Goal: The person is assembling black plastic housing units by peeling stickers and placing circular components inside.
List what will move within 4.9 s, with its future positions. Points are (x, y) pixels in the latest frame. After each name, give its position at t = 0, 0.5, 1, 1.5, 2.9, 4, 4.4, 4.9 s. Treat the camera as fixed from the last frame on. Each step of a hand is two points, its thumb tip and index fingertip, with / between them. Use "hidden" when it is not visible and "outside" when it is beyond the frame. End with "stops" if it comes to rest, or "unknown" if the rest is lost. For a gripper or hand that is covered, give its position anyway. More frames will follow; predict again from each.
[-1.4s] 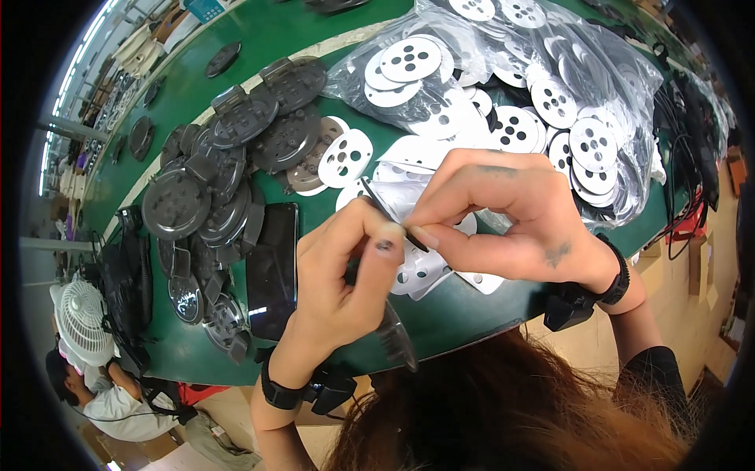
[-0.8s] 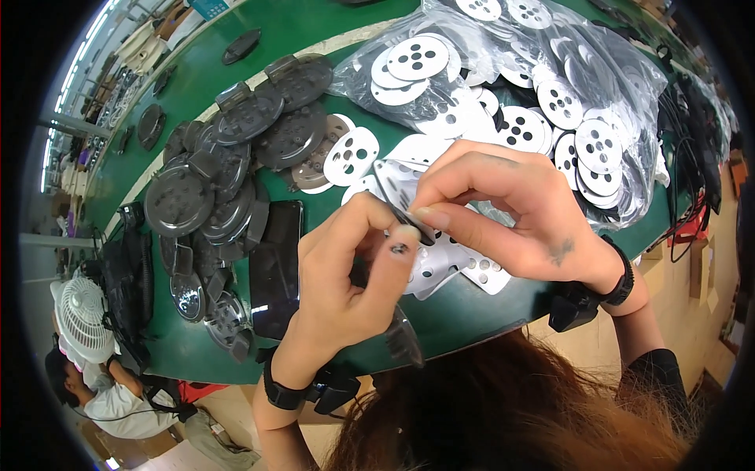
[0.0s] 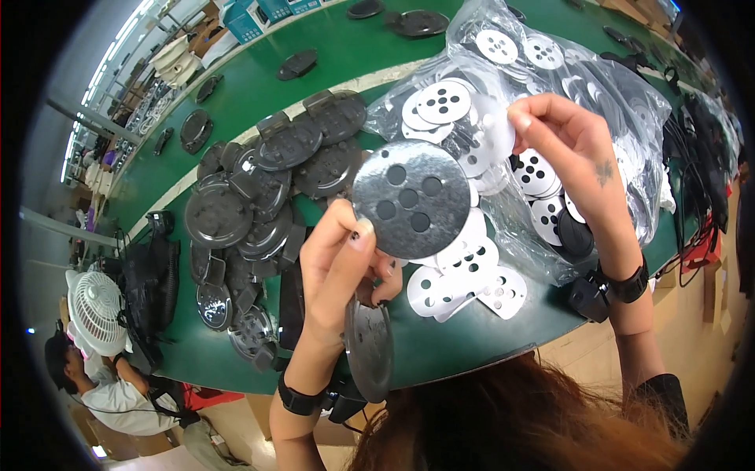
black circular sticker with holes: (409, 199) (453, 232) (470, 269) (470, 246) (501, 245) (516, 192) (500, 176) (491, 185)
translucent dark round plastic housing: (368, 346) (387, 352) (388, 348) (395, 341) (375, 257) (394, 252) (439, 211) (452, 242)
white circular sticker backing paper: (485, 137) (473, 161) (473, 161) (473, 161) hidden hidden hidden hidden
left hand: (362, 229)/(364, 248) (409, 252)/(409, 264) (425, 251)/(417, 255) (397, 229)/(415, 243) (336, 220)/(380, 208) (325, 238)/(396, 199) (414, 252)/(414, 186) (421, 269)/(407, 198)
right hand: (515, 128)/(503, 125) (508, 205)/(454, 223) (509, 313)/(427, 247) (512, 240)/(435, 227) (557, 217)/(436, 220) (566, 189)/(468, 143) (534, 175)/(482, 135) (513, 170)/(493, 152)

